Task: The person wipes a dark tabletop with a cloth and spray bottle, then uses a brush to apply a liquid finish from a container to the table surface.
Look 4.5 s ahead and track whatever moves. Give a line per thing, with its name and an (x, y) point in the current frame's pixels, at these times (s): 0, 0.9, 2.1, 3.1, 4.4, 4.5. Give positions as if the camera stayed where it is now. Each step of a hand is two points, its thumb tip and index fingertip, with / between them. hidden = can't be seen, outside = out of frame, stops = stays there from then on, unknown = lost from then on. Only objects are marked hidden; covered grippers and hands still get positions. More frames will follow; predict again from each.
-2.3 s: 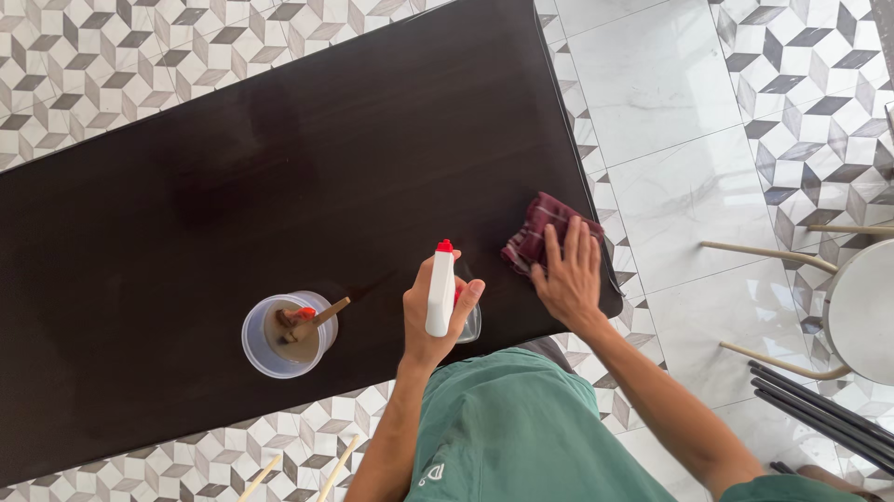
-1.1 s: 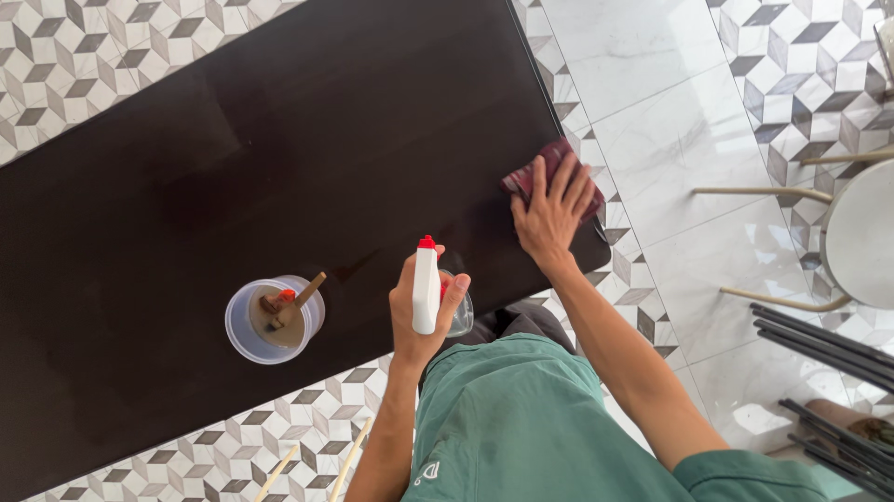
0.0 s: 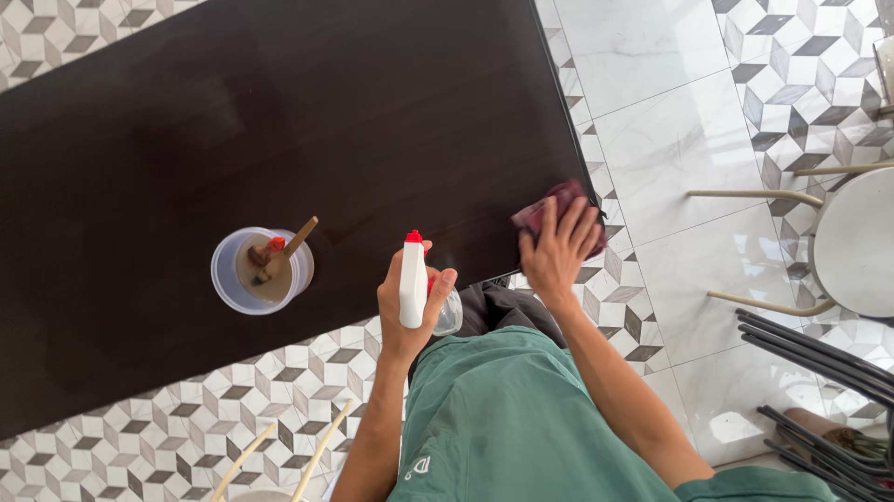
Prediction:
maroon plaid cloth: (560, 219) (540, 204) (508, 163) (455, 259) (515, 217) (518, 214)
spray bottle with white and red head: (422, 286) (394, 297) (380, 300) (361, 304) (328, 298) (325, 297)
left hand: (453, 270)/(429, 244) (421, 279)/(398, 255) (404, 281)/(380, 259) (383, 284)/(359, 263) (357, 281)/(332, 256) (355, 277)/(329, 251)
right hand: (522, 232)/(553, 197) (516, 230)/(544, 183) (492, 193)/(489, 145) (454, 298)/(428, 277) (520, 210)/(522, 200) (521, 204)/(523, 196)

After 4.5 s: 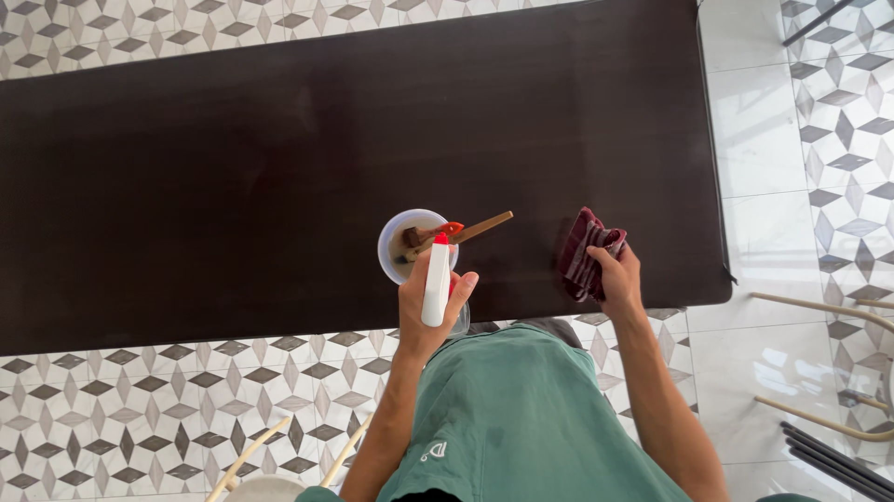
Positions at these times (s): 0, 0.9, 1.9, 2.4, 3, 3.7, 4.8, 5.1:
maroon plaid cloth: (588, 255) (572, 215) (579, 152) (505, 131) (587, 114) (477, 102) (473, 127) (493, 170)
spray bottle with white and red head: (440, 286) (418, 221) (414, 194) (415, 193) (416, 182) (412, 191) (422, 187) (419, 186)
left hand: (473, 274)/(452, 247) (451, 200)/(423, 177) (439, 178)/(415, 158) (441, 175)/(415, 160) (442, 169)/(417, 151) (438, 174)/(412, 160) (448, 171)/(424, 157) (444, 170)/(419, 157)
right hand: (594, 247)/(595, 240) (581, 201)/(596, 179) (548, 153)/(575, 126) (472, 149)/(488, 114) (553, 119)/(577, 89) (445, 130)/(451, 93) (445, 159)/(444, 124) (465, 204)/(467, 165)

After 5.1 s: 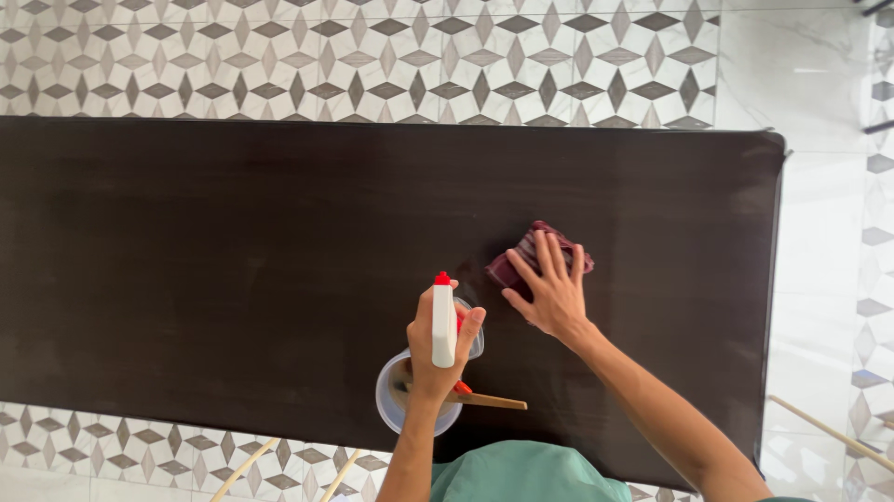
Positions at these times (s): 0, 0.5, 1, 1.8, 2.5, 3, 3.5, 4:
maroon plaid cloth: (539, 259) (540, 221) (560, 260) (539, 186) (596, 174) (518, 199) (576, 182) (550, 259)
spray bottle with white and red head: (451, 322) (448, 323) (444, 317) (441, 323) (438, 324) (433, 323) (435, 329) (436, 342)
left hand: (480, 308)/(455, 283) (477, 309)/(450, 281) (473, 302)/(446, 277) (470, 311)/(442, 284) (466, 311)/(439, 286) (464, 310)/(437, 284) (466, 316)/(436, 291) (467, 330)/(438, 302)
right hand: (504, 292)/(512, 250) (500, 246)/(514, 206) (523, 283)/(541, 244) (501, 214)/(518, 173) (556, 182)/(595, 143) (486, 231)/(499, 185) (540, 194)/(563, 156) (524, 289)/(527, 246)

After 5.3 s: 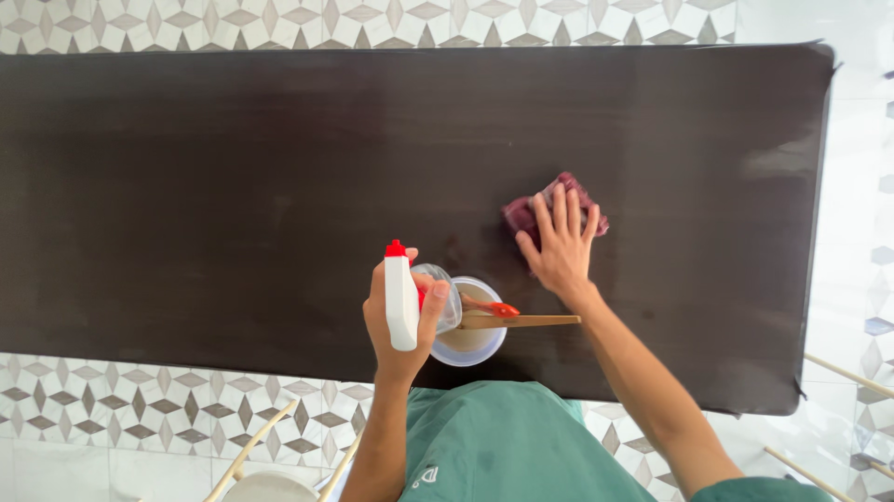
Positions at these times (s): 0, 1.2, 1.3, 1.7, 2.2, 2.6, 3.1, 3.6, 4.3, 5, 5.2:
maroon plaid cloth: (555, 212) (628, 242) (628, 234) (558, 246) (590, 250) (541, 261) (590, 275) (567, 288) (591, 294) (611, 332) (613, 358)
spray bottle with white and red head: (411, 297) (459, 336) (459, 337) (458, 349) (444, 354) (444, 360) (444, 359) (443, 366) (453, 377) stops
left hand: (444, 280)/(415, 255) (492, 326)/(467, 292) (493, 327)/(468, 295) (491, 336)/(468, 304) (481, 342)/(456, 311) (481, 350)/(455, 317) (484, 352)/(460, 319) (484, 362)/(458, 324) (494, 376)/(468, 339) stops
right hand: (520, 235)/(540, 196) (592, 248)/(622, 217) (592, 238)/(624, 208) (519, 271)/(541, 232) (545, 264)/(567, 228) (501, 290)/(508, 253) (551, 285)/(570, 254) (524, 308)/(536, 274) (545, 315)/(564, 278) (611, 344)/(617, 314) (612, 353)/(626, 320)

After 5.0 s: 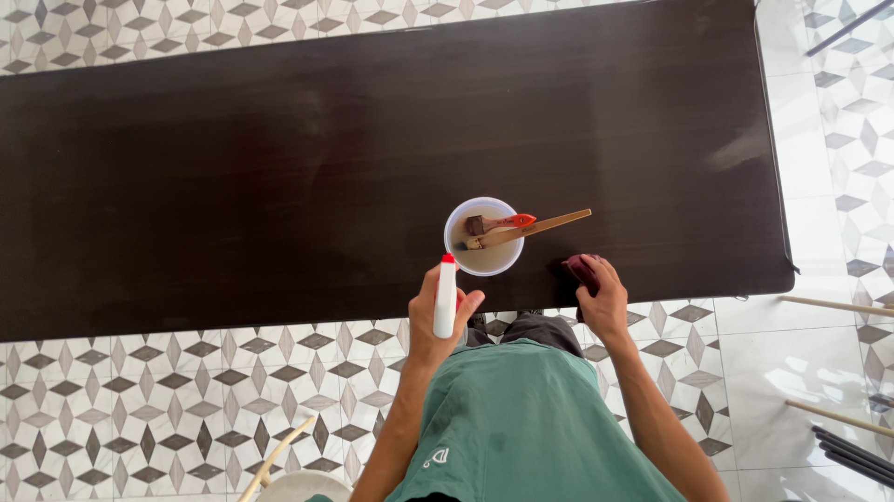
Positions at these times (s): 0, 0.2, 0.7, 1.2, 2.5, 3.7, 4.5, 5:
maroon plaid cloth: (583, 273) (590, 297) (620, 297) (620, 281) (423, 257) (427, 255) (412, 267) (412, 267)
spray bottle with white and red head: (446, 298) (449, 302) (471, 293) (480, 289) (375, 259) (376, 261) (351, 273) (351, 273)
left hand: (480, 293)/(453, 264) (484, 298)/(457, 267) (491, 283)/(464, 257) (496, 275)/(469, 252) (436, 264)/(404, 228) (437, 279)/(394, 234) (360, 262)/(339, 226) (480, 264)/(477, 230)
right hand: (584, 285)/(584, 255) (586, 289)/(593, 259) (607, 279)/(602, 253) (589, 267)/(583, 240) (479, 260)/(473, 240) (483, 260)/(487, 233) (489, 278)/(498, 257) (550, 263)/(563, 269)

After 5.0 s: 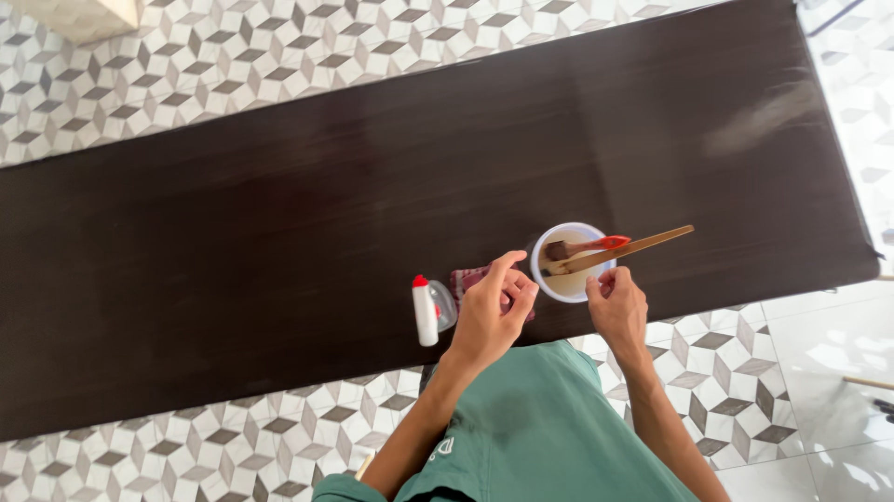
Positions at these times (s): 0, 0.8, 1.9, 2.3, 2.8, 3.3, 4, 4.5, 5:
plastic tub with two brushes: (573, 262) (558, 262) (510, 245) (453, 251) (424, 258) (406, 265) (388, 282) (346, 284) (289, 297)
left hand: (532, 288)/(524, 256) (523, 283)/(508, 262) (479, 257)/(462, 244) (438, 266)/(421, 241) (423, 269)/(407, 239) (408, 285)/(380, 253) (386, 301)/(360, 270) (359, 298)/(340, 265) (321, 304)/(308, 270)
right hand: (591, 277)/(604, 282) (582, 285)/(589, 262) (564, 262)/(556, 227) (534, 255)/(522, 217) (521, 262)/(507, 226) (489, 266)/(480, 233) (488, 278)/(479, 233) (464, 280)/(454, 222) (402, 290)/(409, 235)

